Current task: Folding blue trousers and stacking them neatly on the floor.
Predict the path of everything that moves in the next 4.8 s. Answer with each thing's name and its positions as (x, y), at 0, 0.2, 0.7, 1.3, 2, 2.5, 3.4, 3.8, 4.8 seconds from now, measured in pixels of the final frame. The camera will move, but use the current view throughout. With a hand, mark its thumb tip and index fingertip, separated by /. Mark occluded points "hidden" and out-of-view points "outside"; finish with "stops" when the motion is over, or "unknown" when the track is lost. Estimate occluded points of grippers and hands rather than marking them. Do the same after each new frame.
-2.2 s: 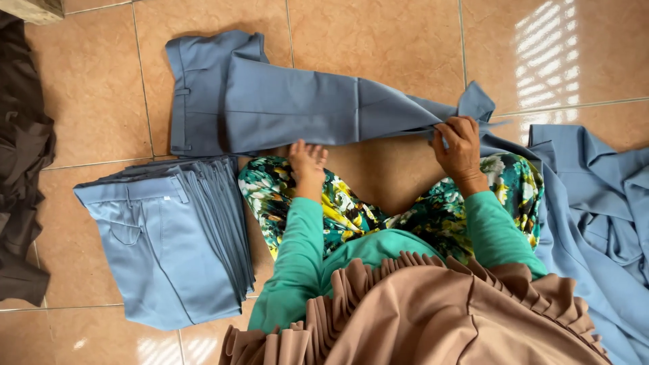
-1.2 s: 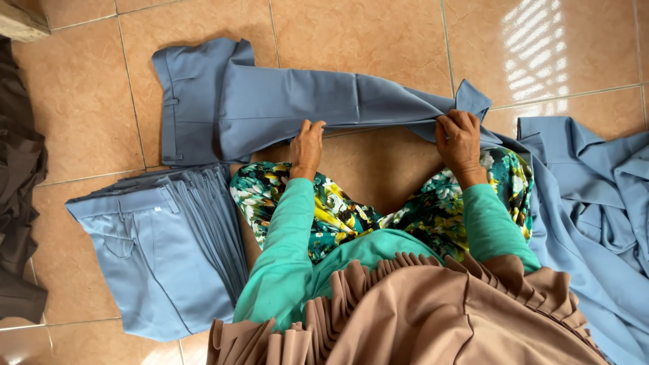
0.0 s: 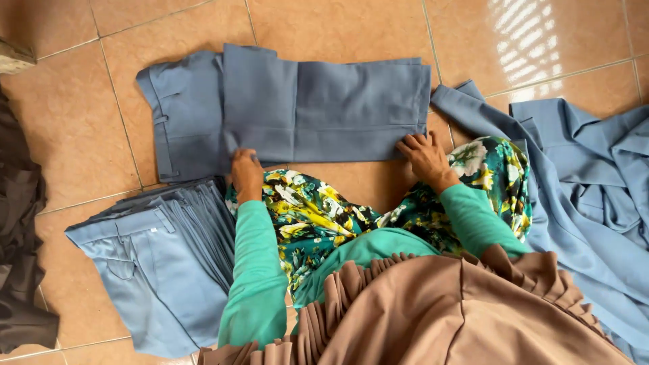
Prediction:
left hand: (252, 155)/(254, 151) (271, 155)/(269, 150) (323, 153)/(311, 135) (306, 127)/(294, 111) (290, 128)/(274, 110) (294, 129)/(278, 108) (282, 129)/(276, 110) (304, 128)/(293, 114) (286, 114)/(305, 113)
right hand: (412, 150)/(399, 143) (419, 150)/(409, 137) (414, 124)/(420, 117) (400, 116)/(406, 101) (395, 119)/(411, 109) (409, 119)/(423, 106) (403, 134)/(419, 130) (394, 125)/(407, 120) (343, 93)/(348, 67)

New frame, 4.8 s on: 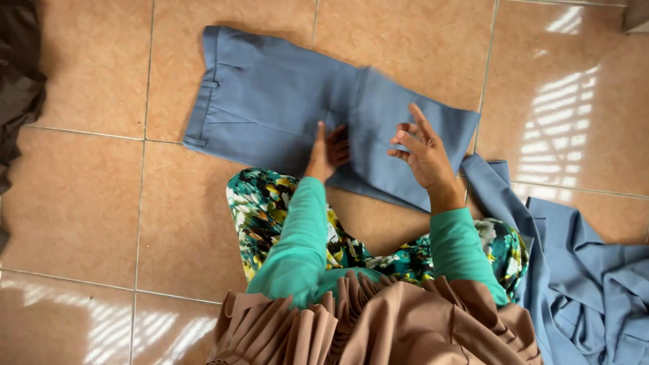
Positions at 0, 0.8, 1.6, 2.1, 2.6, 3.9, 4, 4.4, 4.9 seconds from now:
blue trousers: (324, 117) (310, 113) (293, 106) (290, 109) (304, 119) (379, 142) (380, 141) (394, 142) (396, 142)
left hand: (327, 124)/(344, 129) (347, 151)/(343, 128) (336, 147)/(334, 125) (337, 150)/(335, 128) (340, 150)/(337, 127) (393, 213)/(400, 221) (397, 220)/(399, 226) (335, 152)/(329, 148) (361, 155)/(351, 130)
right hand: (401, 135)/(413, 109) (351, 151)/(354, 131) (364, 111)/(370, 89) (386, 146)/(394, 127) (430, 174)/(449, 162) (387, 192)/(392, 163) (393, 191)/(397, 162) (411, 188)/(413, 163) (397, 175)/(400, 155)

